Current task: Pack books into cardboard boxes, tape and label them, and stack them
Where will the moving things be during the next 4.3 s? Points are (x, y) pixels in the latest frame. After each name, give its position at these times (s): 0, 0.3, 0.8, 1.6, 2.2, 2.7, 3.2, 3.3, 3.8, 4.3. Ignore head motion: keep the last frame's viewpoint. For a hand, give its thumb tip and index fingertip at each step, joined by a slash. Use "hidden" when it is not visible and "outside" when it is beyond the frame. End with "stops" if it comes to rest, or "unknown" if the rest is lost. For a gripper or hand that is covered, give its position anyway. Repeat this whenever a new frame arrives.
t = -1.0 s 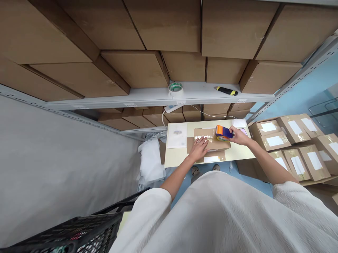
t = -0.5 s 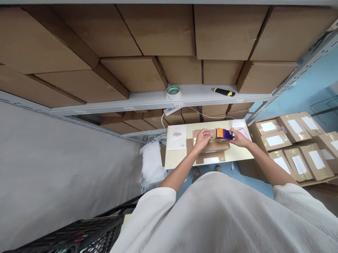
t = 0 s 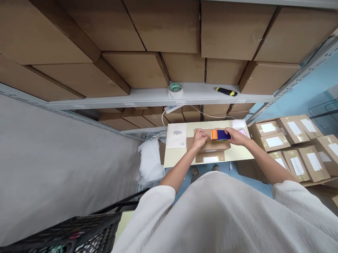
orange and blue tape dispenser: (220, 135) (208, 137) (199, 136) (194, 136) (196, 137) (218, 135) (251, 134) (251, 135) (242, 136) (238, 140)
left hand: (210, 137)/(203, 132) (203, 136)/(195, 132) (187, 139)/(179, 137) (194, 141)/(191, 140) (202, 144)/(202, 131) stops
right hand: (228, 140)/(227, 135) (224, 140)/(221, 135) (221, 138)/(219, 133) (222, 138)/(218, 133) (219, 139)/(215, 133) (231, 139)/(227, 134) (253, 140)/(250, 136) (252, 140)/(248, 135) (241, 140)/(237, 134) (234, 143)/(234, 138)

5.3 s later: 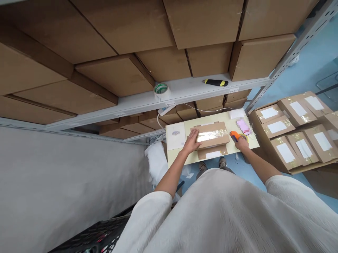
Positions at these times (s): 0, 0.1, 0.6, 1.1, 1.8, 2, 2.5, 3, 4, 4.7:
small cardboard box: (211, 138) (212, 137) (210, 137) (209, 135) (208, 130) (208, 132) (206, 129) (203, 130) stops
left hand: (201, 143)/(199, 130) (201, 143)/(199, 130) (210, 143)/(210, 133) (197, 132)/(191, 125) (196, 139)/(190, 134) (195, 134)/(189, 131) unknown
right hand: (237, 142)/(238, 139) (237, 141)/(239, 139) (214, 132)/(219, 121) (221, 127)/(226, 118) (225, 131)/(228, 128) (225, 128)/(225, 126) (227, 120)/(225, 118) (232, 127)/(227, 126) (221, 141)/(216, 122) (218, 139)/(213, 120)

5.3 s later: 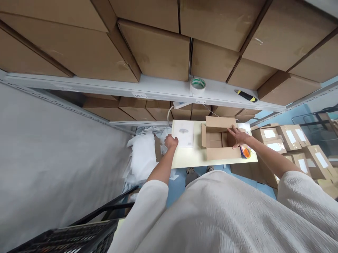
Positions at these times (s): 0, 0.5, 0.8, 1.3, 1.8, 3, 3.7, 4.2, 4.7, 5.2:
white book: (183, 134) (183, 134) (184, 134) (188, 128) (239, 125) (248, 143) (248, 143) (248, 143) hidden hidden
left hand: (176, 138)/(173, 135) (176, 139)/(173, 136) (179, 140)/(175, 136) (174, 135)/(167, 131) (214, 123)/(214, 119) (198, 133)/(198, 129) (214, 148)/(211, 137) (212, 139)/(209, 126) (212, 143)/(212, 136) (212, 143)/(212, 137)
right hand: (232, 150)/(227, 129) (233, 150)/(227, 129) (232, 149)/(227, 128) (231, 149)/(226, 128) (230, 148)/(226, 130) (248, 133)/(247, 127) (241, 132)/(238, 127) (239, 129)/(235, 124) (233, 143)/(230, 136) (241, 151)/(242, 151)

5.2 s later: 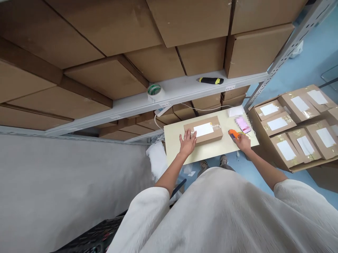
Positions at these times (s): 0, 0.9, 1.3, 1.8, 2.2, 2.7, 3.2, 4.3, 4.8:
orange and blue tape dispenser: (236, 136) (231, 121) (204, 125) (207, 123) (210, 123) (211, 123) (208, 125) (202, 128) (200, 128)
left hand: (195, 139)/(196, 132) (195, 138)/(196, 132) (195, 138)/(197, 131) (196, 138)/(197, 131) (195, 139)/(196, 132) (201, 123)/(199, 123) (199, 130)/(192, 125) (179, 137)/(172, 136) (186, 138)/(181, 136)
right hand: (235, 138)/(238, 137) (235, 123)/(234, 123) (210, 124)/(209, 124) (214, 119)/(216, 121) (214, 115)/(219, 119) (216, 116)/(220, 120) (212, 116)/(218, 121) (206, 118)/(212, 126) (205, 119)/(211, 126)

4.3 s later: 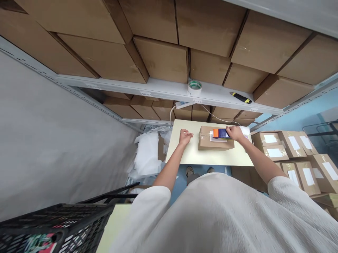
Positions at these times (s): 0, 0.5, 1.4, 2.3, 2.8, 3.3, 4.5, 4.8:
orange and blue tape dispenser: (221, 134) (220, 133) (219, 135) (218, 133) (236, 136) (249, 137) (235, 140) (240, 140)
left hand: (193, 135)/(186, 132) (197, 138)/(193, 135) (198, 138)/(200, 133) (205, 140)/(207, 130) (204, 140)/(205, 130) (203, 140)/(205, 130) (204, 140)/(207, 130) (204, 140)/(208, 131)
right hand: (226, 127)/(228, 135) (225, 127)/(227, 135) (224, 127)/(226, 134) (226, 136)/(224, 132) (243, 138)/(240, 135) (255, 140)/(254, 136) (241, 145)/(238, 138) (241, 146)/(243, 143)

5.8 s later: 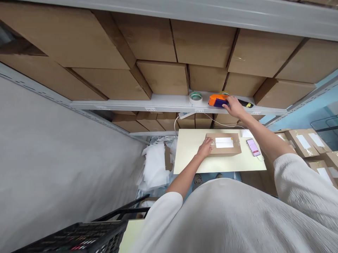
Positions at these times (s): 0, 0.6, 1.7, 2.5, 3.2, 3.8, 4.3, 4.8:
left hand: (211, 148)/(215, 140) (211, 148)/(214, 141) (211, 148)/(213, 141) (249, 140)/(251, 138) (249, 142)/(250, 141) (250, 133)/(249, 134) (244, 131)/(245, 133) (239, 127)/(239, 128)
right hand: (223, 105)/(222, 98) (224, 111)/(225, 102) (233, 149)/(234, 141) (250, 136)/(248, 134) (241, 133)/(242, 133) (252, 133)/(252, 133) (259, 132)/(257, 133) (262, 133)/(261, 133)

